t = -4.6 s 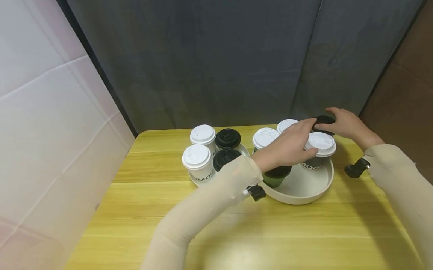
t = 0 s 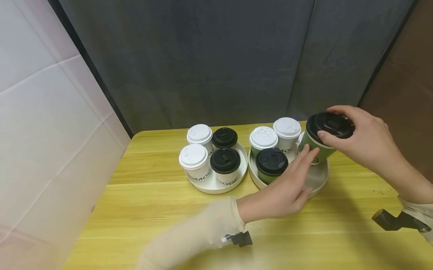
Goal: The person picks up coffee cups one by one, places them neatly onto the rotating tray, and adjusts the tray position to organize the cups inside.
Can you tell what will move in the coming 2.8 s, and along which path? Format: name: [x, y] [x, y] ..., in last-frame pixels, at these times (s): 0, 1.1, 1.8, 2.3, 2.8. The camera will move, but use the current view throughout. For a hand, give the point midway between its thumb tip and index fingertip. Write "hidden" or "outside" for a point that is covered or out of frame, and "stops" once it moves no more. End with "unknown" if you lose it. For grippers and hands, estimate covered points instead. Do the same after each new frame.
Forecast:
green coffee cup with black lid: [323, 137] [314, 166] [309, 173] stops
left hand: [303, 168] [296, 196] unknown
right hand: [313, 122] [301, 156] [296, 163] stops

